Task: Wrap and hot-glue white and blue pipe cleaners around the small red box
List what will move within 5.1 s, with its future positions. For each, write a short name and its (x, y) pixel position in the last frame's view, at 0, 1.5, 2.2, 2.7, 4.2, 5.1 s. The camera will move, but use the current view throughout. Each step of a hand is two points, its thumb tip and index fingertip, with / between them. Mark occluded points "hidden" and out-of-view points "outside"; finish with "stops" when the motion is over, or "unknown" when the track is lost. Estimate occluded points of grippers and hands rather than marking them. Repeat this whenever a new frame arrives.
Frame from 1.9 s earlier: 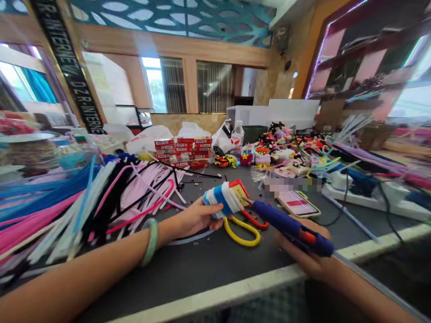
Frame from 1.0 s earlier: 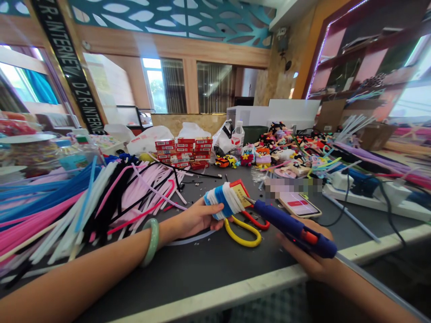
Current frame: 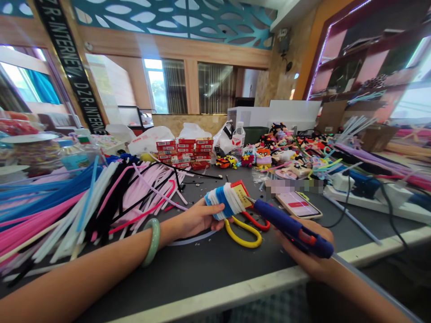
dark blue hot glue gun: (291, 227) (286, 228) (283, 223) (283, 223) (280, 224) (280, 223)
left hand: (228, 207)/(231, 211) (224, 201)/(230, 205) (222, 198)/(229, 203) (221, 194)/(229, 200) (223, 196)/(227, 202) (222, 197)/(226, 202)

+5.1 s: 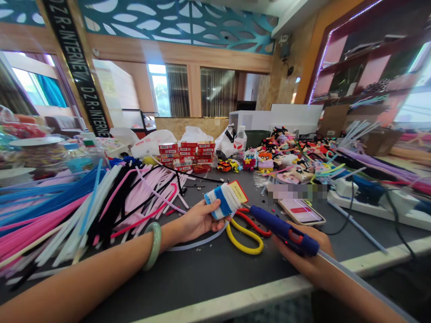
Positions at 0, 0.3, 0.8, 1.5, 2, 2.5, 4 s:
small red box wrapped in white and blue pipe cleaners: (226, 200) (228, 202) (229, 204) (231, 208) (230, 206) (230, 205) (231, 202)
left hand: (224, 201)/(228, 207) (226, 203)/(229, 209) (229, 208)/(229, 210) (232, 212)/(233, 208) (230, 207)/(228, 211) (229, 204)/(226, 210) (224, 202)/(231, 213)
right hand: (275, 237)/(279, 246) (276, 238)/(277, 242) (276, 237)/(275, 242) (276, 237)/(277, 242) (275, 235)/(275, 239) (275, 234)/(278, 244) (278, 238)/(273, 238)

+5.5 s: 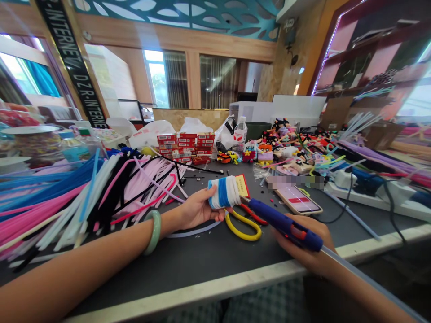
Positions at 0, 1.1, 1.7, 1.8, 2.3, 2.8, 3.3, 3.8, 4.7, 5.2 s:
small red box wrapped in white and blue pipe cleaners: (228, 192) (229, 193) (227, 198) (227, 198) (228, 200) (229, 202) (229, 202) (228, 200) (227, 196) (229, 194)
left hand: (219, 185)/(229, 202) (218, 184)/(229, 204) (220, 184)/(228, 190) (220, 185)/(227, 189) (222, 186)/(227, 190) (224, 188)/(227, 192) (223, 188)/(227, 191) (223, 188)/(226, 191) (219, 186)/(218, 173) (220, 185)/(225, 183)

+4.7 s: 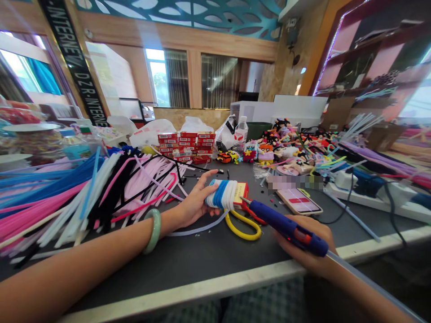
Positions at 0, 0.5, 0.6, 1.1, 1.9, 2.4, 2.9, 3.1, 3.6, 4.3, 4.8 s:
dark blue hot glue gun: (287, 227) (286, 227) (286, 228) (285, 227) (285, 220) (283, 218) (282, 219) (282, 219) (283, 218) stops
left hand: (219, 185)/(219, 173) (221, 184)/(226, 182) (224, 190)/(225, 180) (231, 208)/(227, 183) (233, 208)/(227, 188) (233, 206)/(227, 188) (231, 204)/(227, 187) (232, 205)/(228, 187) stops
right hand: (279, 231)/(275, 226) (277, 234)/(275, 225) (278, 234)/(275, 225) (279, 232)/(276, 225) (279, 226)/(279, 233) (278, 224)/(283, 236) stops

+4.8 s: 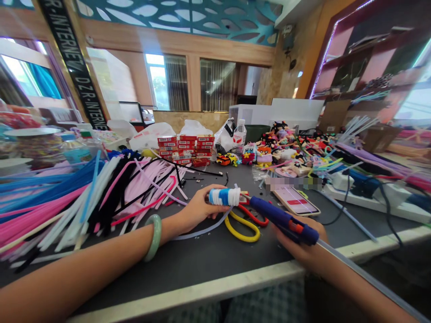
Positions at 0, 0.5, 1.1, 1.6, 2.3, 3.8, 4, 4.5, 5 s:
dark blue hot glue gun: (283, 220) (283, 222) (282, 225) (284, 225) (284, 226) (285, 228) (287, 230) stops
left hand: (231, 210)/(228, 190) (231, 210)/(227, 190) (231, 207)/(227, 190) (232, 210)/(228, 191) (232, 209)/(228, 193) (231, 206)/(224, 202) (231, 206)/(224, 205) stops

